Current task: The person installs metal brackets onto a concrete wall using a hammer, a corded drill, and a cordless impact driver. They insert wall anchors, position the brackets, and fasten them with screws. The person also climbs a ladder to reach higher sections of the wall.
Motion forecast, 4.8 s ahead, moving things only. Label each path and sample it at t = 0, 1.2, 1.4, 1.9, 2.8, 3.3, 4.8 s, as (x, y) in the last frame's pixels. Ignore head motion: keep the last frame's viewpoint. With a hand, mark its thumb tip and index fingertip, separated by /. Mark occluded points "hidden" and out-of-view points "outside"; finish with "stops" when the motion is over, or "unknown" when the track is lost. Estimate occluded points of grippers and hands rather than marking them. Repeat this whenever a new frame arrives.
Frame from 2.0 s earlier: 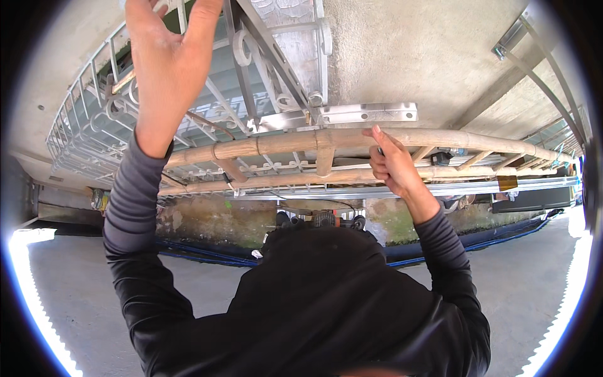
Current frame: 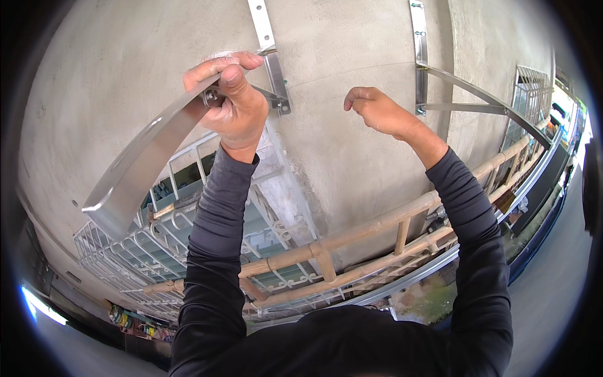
steel angle bracket with brace: (219, 92) (274, 49) (356, 70) (297, 54) (302, 91) (311, 114) (311, 113)
metal anchor bolt: hidden hidden hidden (405, 132) (301, 27) (275, 7) (259, 14)
left hand: (227, 72)/(226, 60) (331, 37)/(308, 35) (353, 47)/(338, 49) (365, 29)/(357, 41) (389, 96)/(365, 93) (398, 138)/(376, 137) (395, 135)/(379, 133)
right hand: (358, 107)/(348, 111) (395, 128)/(382, 128) (406, 122)/(393, 123) (400, 120)/(389, 120) (298, 8)/(304, 7) (283, 3)/outside (274, 13)/(280, 3)

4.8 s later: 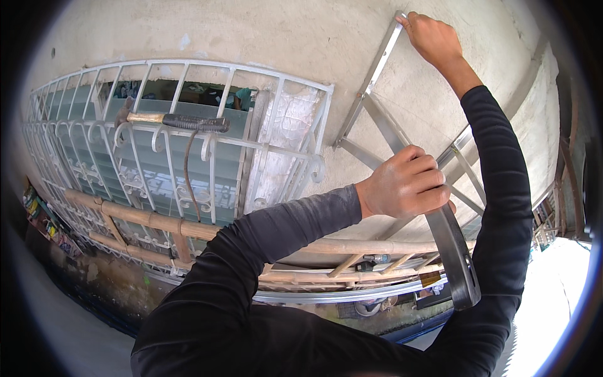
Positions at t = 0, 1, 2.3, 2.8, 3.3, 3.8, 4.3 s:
steel angle bracket with brace: (393, 134) (393, 137) (395, 136) (387, 132) (385, 129) (396, 140) (375, 157)
claw hammer with black grip: (170, 120) (170, 120) (170, 120) (170, 120) (170, 120) (161, 119) (129, 102)
left hand: (445, 202)/(440, 194) (445, 201)/(439, 188) (432, 207)/(438, 187) (443, 207)/(431, 193) (449, 206)/(436, 192) (445, 206)/(442, 195) (426, 202)/(425, 194)
right hand: (405, 23)/(414, 21) (425, 70)/(419, 73) (372, 92)/(369, 83) (370, 87)/(374, 78) (367, 83)/(381, 91) (193, 129)/(192, 115) (141, 101)/(149, 92)

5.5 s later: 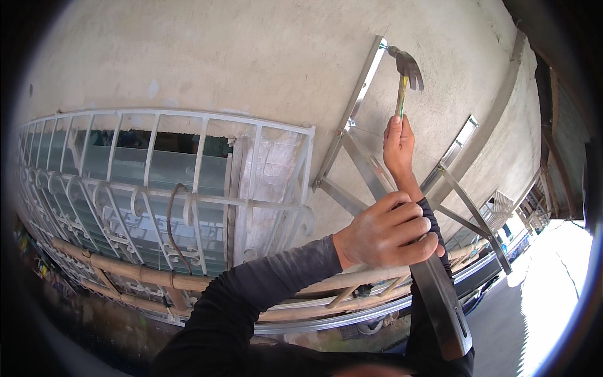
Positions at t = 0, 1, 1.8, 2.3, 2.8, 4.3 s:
steel angle bracket with brace: (369, 172) (371, 175) (367, 175) (366, 176) (371, 178) (366, 184)
claw hammer with black grip: (400, 101) (404, 96) (380, 153) (380, 162) (404, 170) (236, 169)
left hand: (434, 246)/(430, 238) (441, 246)/(431, 235) (440, 248)/(425, 237) (441, 247)/(427, 236) (429, 241)/(428, 227) (413, 268)/(438, 232)
right hand: (396, 116)/(388, 128) (402, 112)/(390, 127) (416, 206)/(403, 201) (400, 189)/(388, 175) (393, 221)/(381, 225) (248, 177)/(250, 159)

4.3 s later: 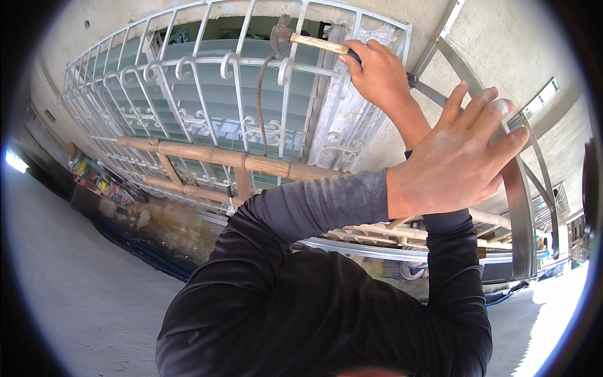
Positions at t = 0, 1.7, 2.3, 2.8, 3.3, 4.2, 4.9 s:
orange and grey corded drill: hidden (311, 269) (311, 269) (311, 269) (315, 282) (304, 259) (313, 274)
white extension cord socket: hidden (232, 209) (232, 209) (232, 209) (235, 211) (246, 220) (228, 211)
left hand: (493, 179)/(523, 135) (253, 246)/(251, 245) (255, 245)/(252, 244) (244, 242)/(242, 242) (239, 214)/(232, 211) (248, 201)/(251, 215) (241, 219)/(227, 220)
right hand: (345, 57)/(348, 44) (340, 268)/(339, 262) (347, 271)/(350, 267) (346, 262)/(348, 270) (340, 279)/(336, 283) (262, 225)/(260, 222) (333, 267)/(339, 269)

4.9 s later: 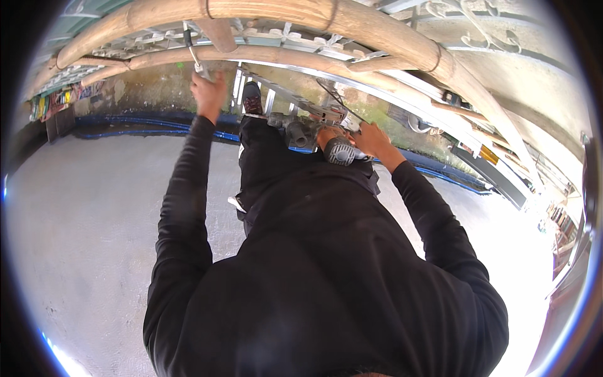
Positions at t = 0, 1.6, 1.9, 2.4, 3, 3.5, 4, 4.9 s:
orange and grey corded drill: (330, 141) (433, 190) (428, 190) (404, 161) (419, 176) (404, 155) (399, 146) (413, 163)
left hand: (225, 71)/(205, 74) (400, 163)/(398, 168) (387, 163)/(383, 169) (376, 135)/(375, 137) (371, 134)/(367, 133) (333, 113)/(332, 104) (343, 119)/(344, 110) (362, 137)/(353, 137)
right hand: (356, 134)/(360, 134) (469, 246)/(471, 234) (428, 194)/(424, 183) (418, 224)/(411, 221) (438, 217)/(434, 213) (400, 174)/(397, 172) (394, 165)/(393, 162) (432, 215)/(426, 206)

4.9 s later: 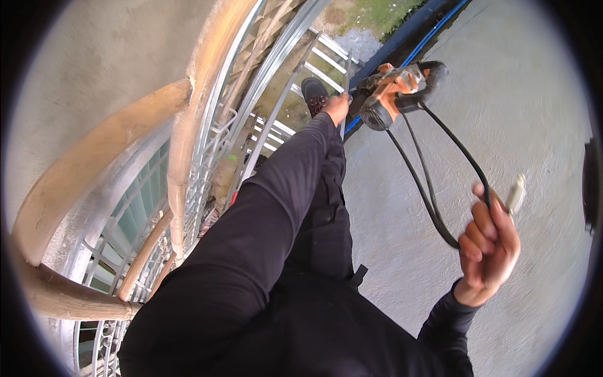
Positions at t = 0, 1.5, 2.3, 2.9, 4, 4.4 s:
orange and grey corded drill: (394, 91) (394, 111) (391, 57) (389, 38) (370, 17) (368, 6)
left hand: (345, 92)/(344, 99) (336, 97)/(339, 102) (309, 58)/(315, 69) (302, 71)/(320, 88) (364, 40)/(373, 43) (351, 46)/(355, 49)
right hand: (499, 202)/(476, 184) (501, 214)/(491, 200) (454, 108)/(451, 105) (393, 60)/(392, 57) (377, 11)/(372, 13) (360, 25)/(357, 27)

